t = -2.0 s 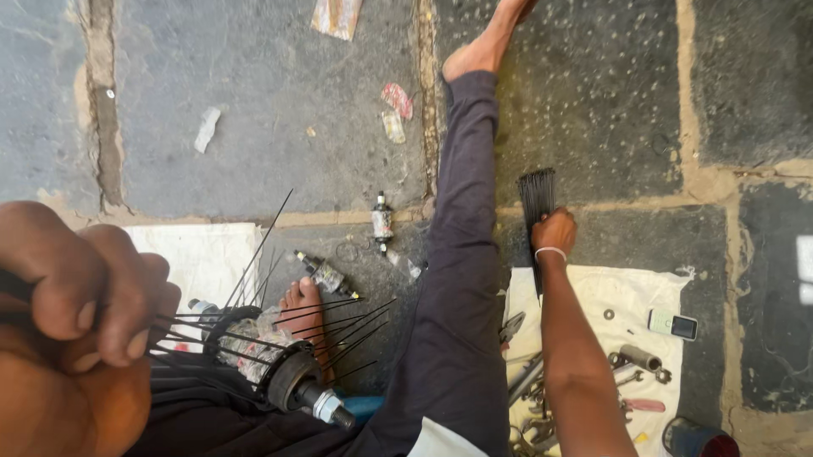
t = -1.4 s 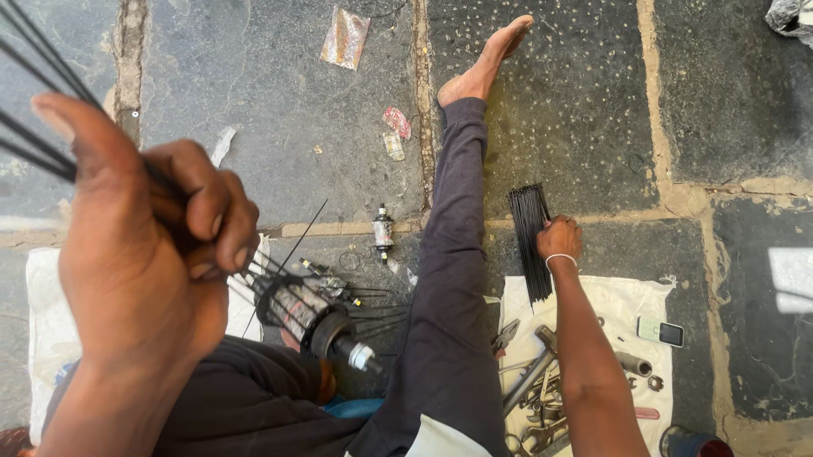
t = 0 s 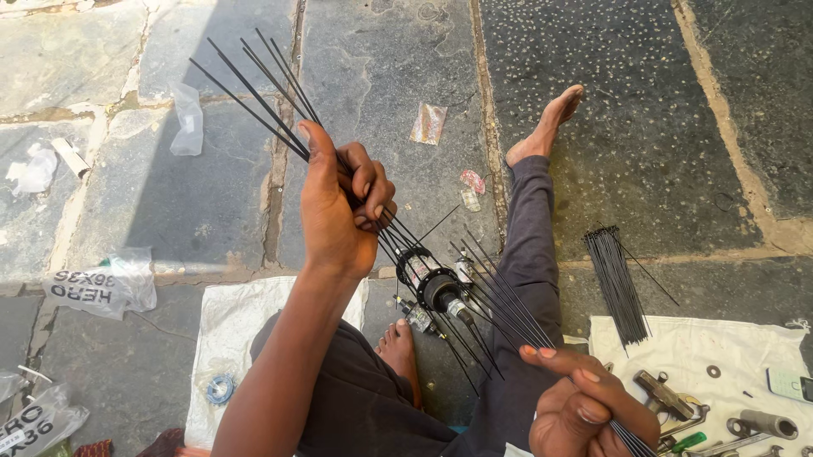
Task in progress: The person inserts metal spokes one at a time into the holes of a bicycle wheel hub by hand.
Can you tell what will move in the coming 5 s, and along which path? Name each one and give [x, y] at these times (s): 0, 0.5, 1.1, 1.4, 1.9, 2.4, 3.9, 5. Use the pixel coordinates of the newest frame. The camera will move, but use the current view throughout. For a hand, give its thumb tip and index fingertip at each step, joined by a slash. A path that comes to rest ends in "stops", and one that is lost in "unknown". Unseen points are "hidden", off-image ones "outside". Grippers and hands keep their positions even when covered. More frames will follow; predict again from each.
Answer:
black bicycle hub with spokes: [429, 278] [424, 272] [434, 274] [423, 279] [421, 276] [425, 266] [455, 244] [471, 233]
small bunch of black spokes: [572, 371] [550, 362] [617, 372] [619, 392] [638, 387] [542, 340] [710, 147] [663, 63]
left hand: [298, 129]/[349, 194] [301, 119]/[351, 179] [304, 121]/[351, 182] [285, 122]/[334, 185] [280, 123]/[330, 181] [287, 121]/[336, 176] [321, 104]/[366, 147] [323, 101]/[372, 138]
right hand: [596, 397]/[590, 370] [536, 288]/[535, 269] [671, 390]/[643, 361] [621, 385]/[602, 357] [600, 358]/[585, 328] [473, 257]/[487, 243] [693, 116]/[705, 109] [615, 40]/[629, 38]

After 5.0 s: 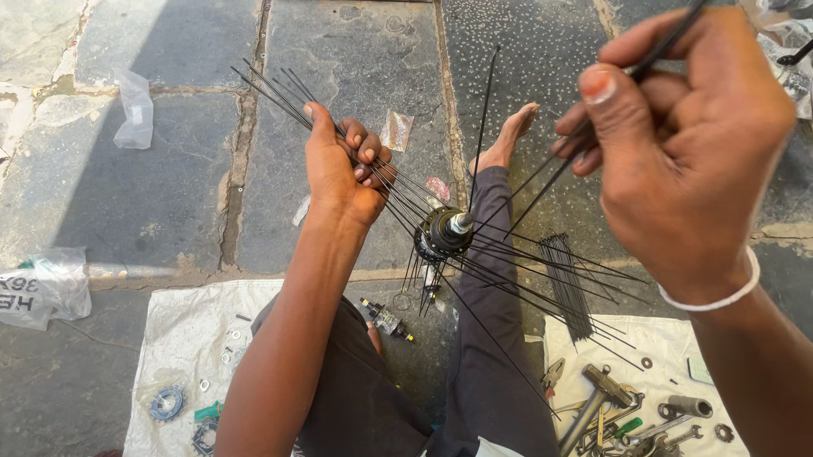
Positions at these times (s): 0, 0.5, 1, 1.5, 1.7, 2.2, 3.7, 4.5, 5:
black bicycle hub with spokes: [442, 235] [454, 233] [457, 228] [456, 226] [456, 226] [457, 228] [454, 236] [344, 292] [375, 267]
small bunch of black spokes: [622, 89] [657, 92] [656, 175] [672, 177] [673, 180] [651, 181] hidden hidden hidden
right hand: [587, 67]/[596, 67] [647, 81]/[642, 87] [682, 150]/[668, 139] [702, 160]/[695, 140] [702, 168]/[694, 148] [671, 152]/[662, 150] [560, 205]/[555, 175] [574, 279]/[578, 274] [585, 258]/[587, 259]

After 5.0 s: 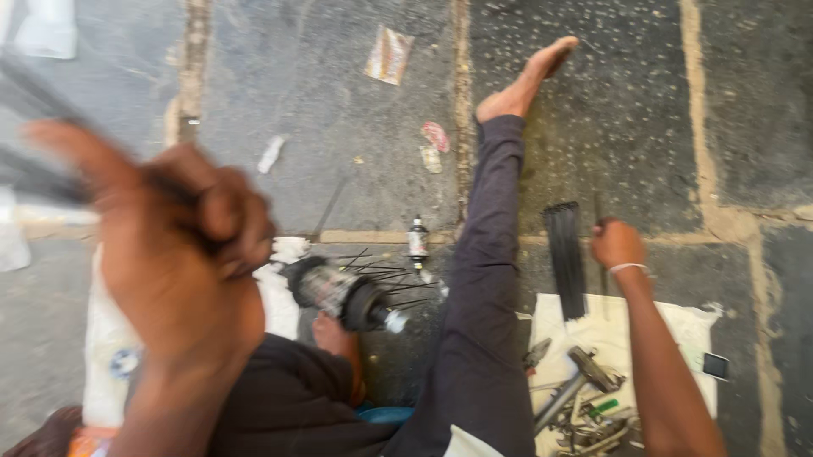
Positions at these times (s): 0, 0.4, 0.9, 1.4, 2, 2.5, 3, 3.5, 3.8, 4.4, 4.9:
black bicycle hub with spokes: [337, 292] [376, 257] [389, 254] [390, 248] [405, 250] [422, 254] [443, 288] [447, 294] [443, 293] [435, 296] [426, 275]
small bunch of black spokes: [601, 248] [637, 362] [624, 355] [629, 352] [640, 348] [600, 375] [735, 446] [687, 407] [668, 408] [555, 370] hidden
left hand: [51, 170]/[204, 258] [98, 70]/[261, 153] [123, 78]/[281, 143] [117, 74]/[274, 135] [172, 85]/[294, 139] [206, 75]/[314, 135] [266, 75]/[354, 153] [278, 72]/[365, 155] [279, 69]/[364, 154] [279, 74]/[355, 159] [271, 44]/[343, 140]
right hand: [595, 224]/[596, 225] [717, 348]/[718, 343] [668, 358]/[704, 370] [673, 359]/[702, 370] [675, 328]/[694, 337] [571, 334]/[562, 316] [717, 418]/[714, 384] [684, 388]/[709, 390] [652, 378]/[667, 373] [496, 343]/[499, 303] [580, 184]/[574, 167]

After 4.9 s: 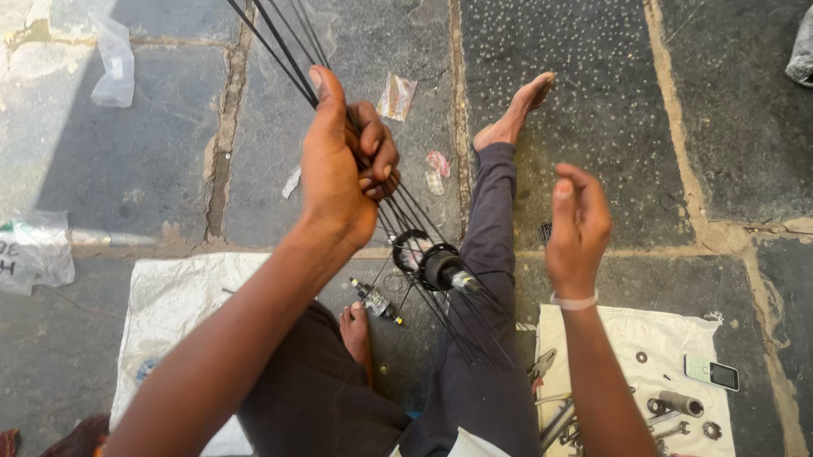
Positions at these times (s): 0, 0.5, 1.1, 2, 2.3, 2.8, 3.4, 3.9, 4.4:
black bicycle hub with spokes: [426, 259] [337, 223] [369, 247] [388, 236] [380, 252] [372, 250] [384, 250] [395, 255] [391, 297]
small bunch of black spokes: hidden hidden [643, 251] [594, 310] [596, 341] [591, 359] [500, 271] [631, 383] [519, 385]
left hand: [303, 74]/[356, 147] [214, 62]/[271, 144] [276, 66]/[319, 143] [298, 61]/[326, 117] [310, 62]/[330, 123] [309, 60]/[327, 122] [316, 62]/[337, 123] [311, 42]/[336, 120] [318, 78]/[334, 187]
right hand: [564, 193]/[558, 180] [565, 263]/[583, 256] [630, 251]/[639, 245] [518, 292]/[539, 279] [524, 316]/[548, 299] [519, 331]/[533, 313] [465, 288]/[468, 266] [629, 379]/[649, 362] [494, 371]/[509, 352]

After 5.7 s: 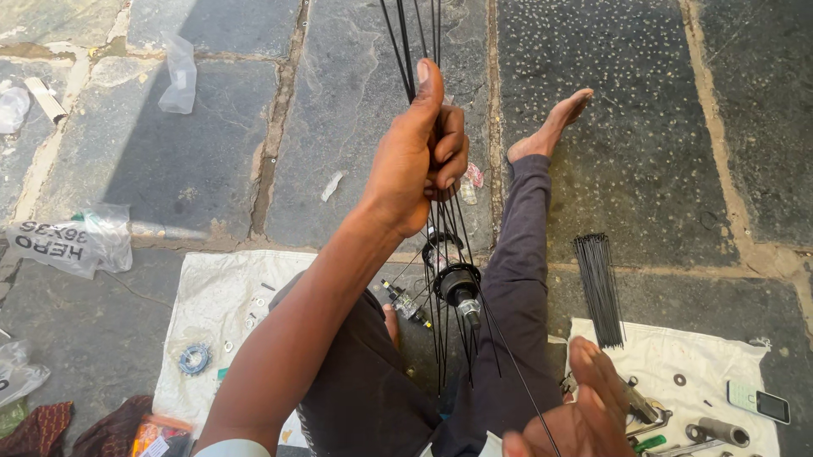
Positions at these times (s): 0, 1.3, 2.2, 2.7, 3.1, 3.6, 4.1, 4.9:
black bicycle hub with spokes: [448, 269] [430, 245] [430, 217] [429, 216] [424, 217] [423, 202] [428, 211] [441, 206]
left hand: [420, 62]/[430, 150] [520, 199]/[496, 208] [497, 137]/[487, 142] [470, 104]/[460, 120] [479, 114]/[467, 126] [483, 127]/[477, 120] [502, 139]/[487, 141] [496, 102]/[485, 115]
right hand: [525, 396]/[597, 355] [607, 156]/[608, 131] [503, 256]/[498, 234] [520, 241]/[502, 220] [510, 253]/[498, 229] [459, 250]/[465, 253] [497, 268]/[481, 256] [442, 256]/[450, 252]

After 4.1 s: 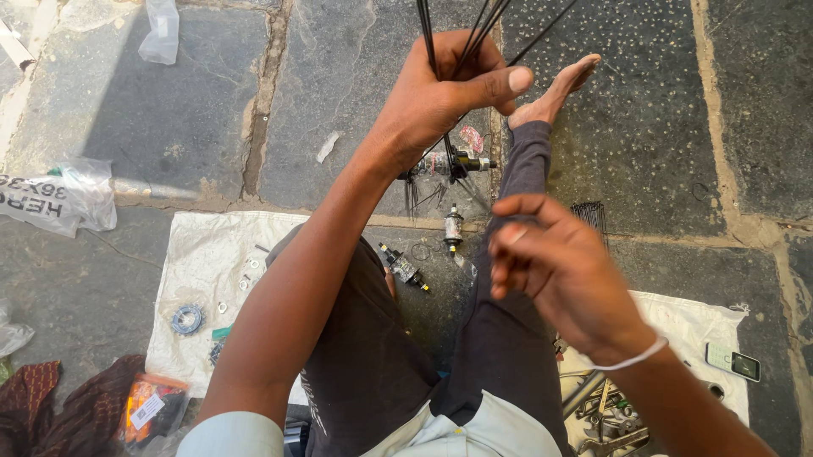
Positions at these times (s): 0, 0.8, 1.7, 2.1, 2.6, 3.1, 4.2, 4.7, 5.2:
black bicycle hub with spokes: [438, 163] [447, 163] [456, 188] [470, 185] [446, 191] [480, 201] [473, 219] [443, 206] [495, 146]
left hand: [520, 84]/[501, 90] [514, 47]/[499, 63] [516, 53]/[499, 11] [467, 13]/[469, 63] [563, 76]/[525, 84] outside/[461, 56] [578, 159]/[567, 151] outside/[381, 22] outside/[383, 4]
right hand: [508, 221]/[490, 211] [443, 218]/[451, 214] [496, 202]/[478, 243] [486, 230]/[502, 224] [624, 205]/[618, 182] [482, 224]/[505, 225] [698, 81]/[628, 86] [519, 287]/[443, 291] [566, 245]/[588, 245]

